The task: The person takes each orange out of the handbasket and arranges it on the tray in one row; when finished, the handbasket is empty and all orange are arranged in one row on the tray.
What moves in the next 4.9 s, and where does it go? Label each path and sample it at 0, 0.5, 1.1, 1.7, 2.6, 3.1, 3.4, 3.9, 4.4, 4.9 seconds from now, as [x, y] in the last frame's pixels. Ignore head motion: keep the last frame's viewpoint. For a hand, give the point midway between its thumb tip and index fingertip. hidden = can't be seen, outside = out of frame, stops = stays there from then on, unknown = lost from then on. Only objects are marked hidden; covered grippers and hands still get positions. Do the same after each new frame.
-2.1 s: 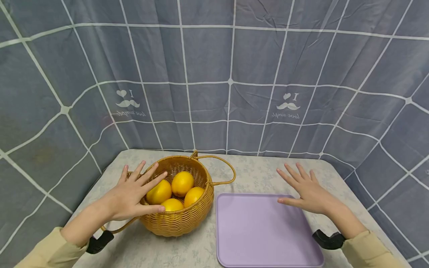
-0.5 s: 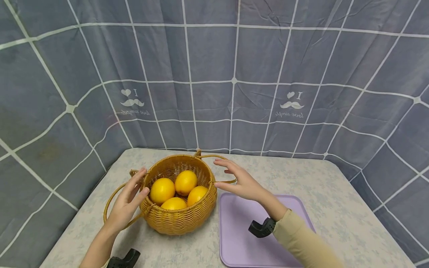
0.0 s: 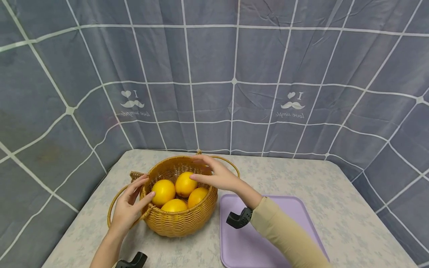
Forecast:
right hand: [188, 167] [168, 158] [159, 154] [155, 165] [154, 178] [154, 184] [154, 187] [155, 189] [155, 191] [156, 192]

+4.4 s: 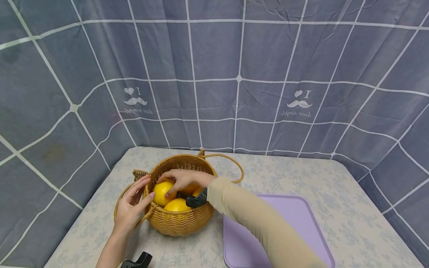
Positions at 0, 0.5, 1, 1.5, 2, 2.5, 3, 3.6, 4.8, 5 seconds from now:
right hand: [158, 191] [159, 191] [160, 194] [160, 194] [160, 194] [160, 195] [160, 199] [161, 200] [164, 192] [167, 190]

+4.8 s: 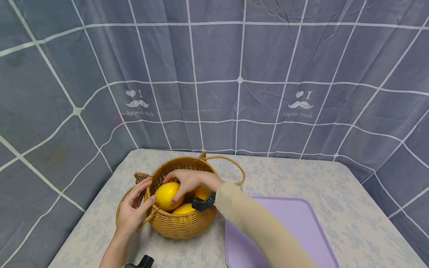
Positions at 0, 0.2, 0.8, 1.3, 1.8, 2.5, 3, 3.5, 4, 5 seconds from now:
yellow orange: [169, 196] [172, 194] [185, 180] [203, 173] [226, 183] [242, 197] [240, 207] [241, 211] [239, 214] [237, 219]
right hand: [165, 193] [168, 192] [182, 177] [203, 171] [225, 179] [241, 194] [237, 202] [238, 206] [236, 208] [233, 215]

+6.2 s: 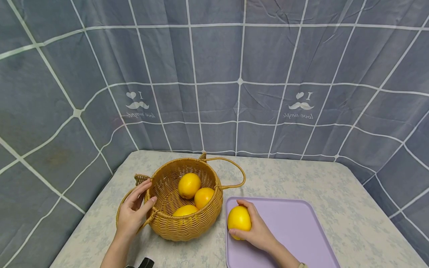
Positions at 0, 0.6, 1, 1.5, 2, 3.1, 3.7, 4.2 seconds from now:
right hand: [231, 215] [231, 214] [233, 213] [235, 211] [241, 203] [218, 162] [195, 153] [184, 156]

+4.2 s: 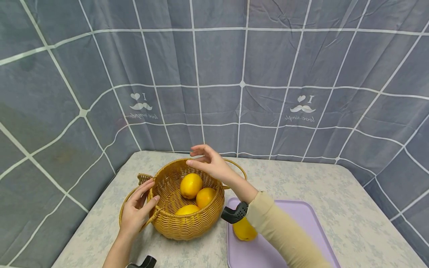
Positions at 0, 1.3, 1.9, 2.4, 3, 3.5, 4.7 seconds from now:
yellow orange: [191, 185] [191, 185] [191, 185] [190, 187] [186, 187] [186, 189] [182, 198]
right hand: [188, 156] [178, 170] [178, 173] [177, 179] [178, 186] [179, 189] [179, 196]

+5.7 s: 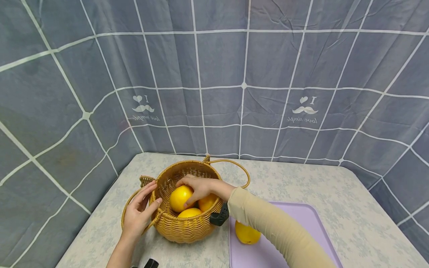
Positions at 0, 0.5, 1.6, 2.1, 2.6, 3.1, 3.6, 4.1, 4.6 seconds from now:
yellow orange: [182, 199] [180, 199] [179, 198] [186, 188] [218, 178] [240, 189] [253, 200] [264, 207] [269, 210]
right hand: [177, 197] [177, 198] [176, 197] [186, 185] [220, 176] [243, 188] [257, 200] [268, 206] [272, 210]

